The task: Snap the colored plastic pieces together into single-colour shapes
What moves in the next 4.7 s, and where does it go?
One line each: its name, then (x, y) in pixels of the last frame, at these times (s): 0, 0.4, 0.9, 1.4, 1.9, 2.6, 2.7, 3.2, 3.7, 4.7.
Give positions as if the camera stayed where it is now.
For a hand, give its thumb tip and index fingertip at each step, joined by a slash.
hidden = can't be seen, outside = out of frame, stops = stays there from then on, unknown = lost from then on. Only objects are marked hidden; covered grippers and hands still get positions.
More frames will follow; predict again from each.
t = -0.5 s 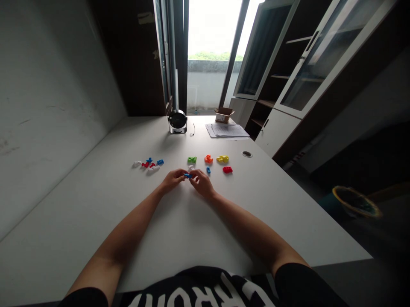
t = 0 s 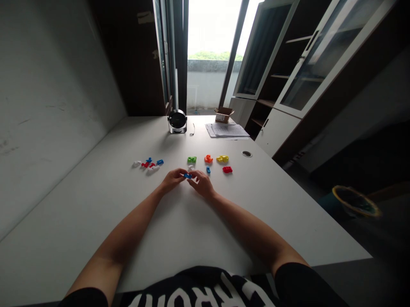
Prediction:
blue plastic piece: (188, 177) (197, 171) (205, 171) stops
blue plastic piece: (160, 162) (160, 162) (160, 162) (160, 162) (160, 162) (160, 162) (160, 162) (164, 164) (169, 169) (189, 177)
left hand: (187, 177)/(188, 174) (184, 176)/(187, 172) (185, 177)/(187, 174) (185, 177)/(188, 175) (186, 177)/(188, 175) (174, 171)/(176, 171) (171, 170)/(173, 169) (167, 170)/(166, 163) (168, 171)/(169, 165) (188, 179)/(191, 175)
right hand: (189, 180)/(188, 176) (197, 174)/(197, 171) (204, 171)/(206, 167) (204, 172)/(204, 167) (204, 172)/(204, 167) (204, 171)/(204, 166) (204, 170)/(204, 166) (199, 173)/(197, 171) (190, 184)/(188, 187) (191, 178)/(192, 176)

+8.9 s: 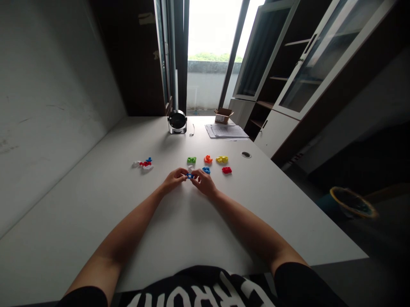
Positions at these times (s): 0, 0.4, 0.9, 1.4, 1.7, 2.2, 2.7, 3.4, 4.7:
blue plastic piece: (190, 177) (190, 176) (190, 176) (189, 180) (189, 177) (189, 176) (189, 177) (195, 171) (210, 169)
right hand: (192, 179)/(191, 176) (192, 179)/(191, 176) (192, 177)/(192, 176) (191, 180)/(190, 179) (192, 180)/(190, 176) (190, 181)/(191, 174) (191, 181)/(190, 174) (198, 175)/(194, 168) (212, 173)/(209, 165)

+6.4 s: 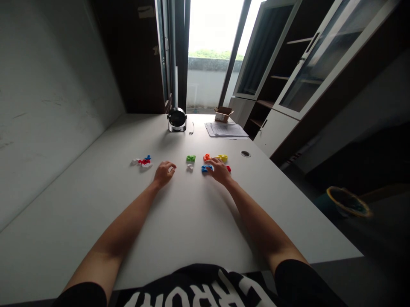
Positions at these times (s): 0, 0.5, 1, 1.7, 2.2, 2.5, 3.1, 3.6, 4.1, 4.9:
blue plastic piece: (147, 157) (157, 157) (163, 157) (172, 168) (187, 172) stops
left hand: (174, 169)/(176, 169) (162, 166)/(163, 161) (166, 167)/(167, 159) (177, 171)/(178, 166) (189, 172)/(189, 170) (187, 170)/(188, 170) (187, 174)/(188, 171) stops
right hand: (208, 168)/(205, 164) (193, 177)/(190, 176) (184, 188)/(181, 188) (187, 183)/(184, 183) (190, 176)/(190, 171) stops

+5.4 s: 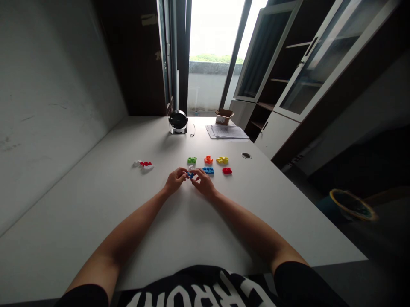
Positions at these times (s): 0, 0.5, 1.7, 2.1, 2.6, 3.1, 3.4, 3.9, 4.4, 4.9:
blue plastic piece: (192, 176) (191, 174) (190, 174) (189, 175) (192, 175) (192, 174) (193, 174) (197, 171) (210, 168) (211, 169)
right hand: (192, 179)/(189, 173) (192, 177)/(192, 171) (193, 176)/(193, 173) (192, 178)/(192, 174) (191, 178)/(191, 175) (193, 178)/(192, 172) (193, 178)/(193, 173) (200, 172)/(200, 169) (210, 168)/(210, 167) (210, 168)/(209, 167)

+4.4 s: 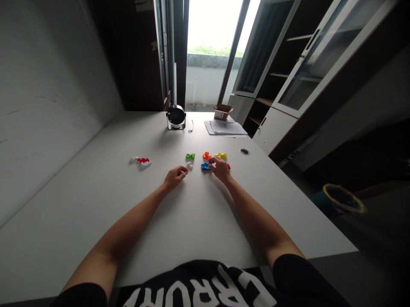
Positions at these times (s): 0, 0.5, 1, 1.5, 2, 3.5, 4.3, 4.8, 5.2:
left hand: (187, 174)/(188, 173) (187, 174)/(189, 174) (188, 175)/(189, 174) (187, 175)/(189, 175) (187, 175)/(189, 175) (187, 175)/(189, 175) (188, 176)/(190, 176) (183, 172)/(186, 172) (150, 161)/(149, 157)
right hand: (209, 164)/(208, 163) (209, 164)/(208, 163) (208, 164)/(207, 163) (208, 164)/(206, 163) (207, 164)/(205, 163) (211, 164)/(209, 163) (205, 167)/(205, 162) (204, 167)/(202, 163) (193, 173)/(191, 170)

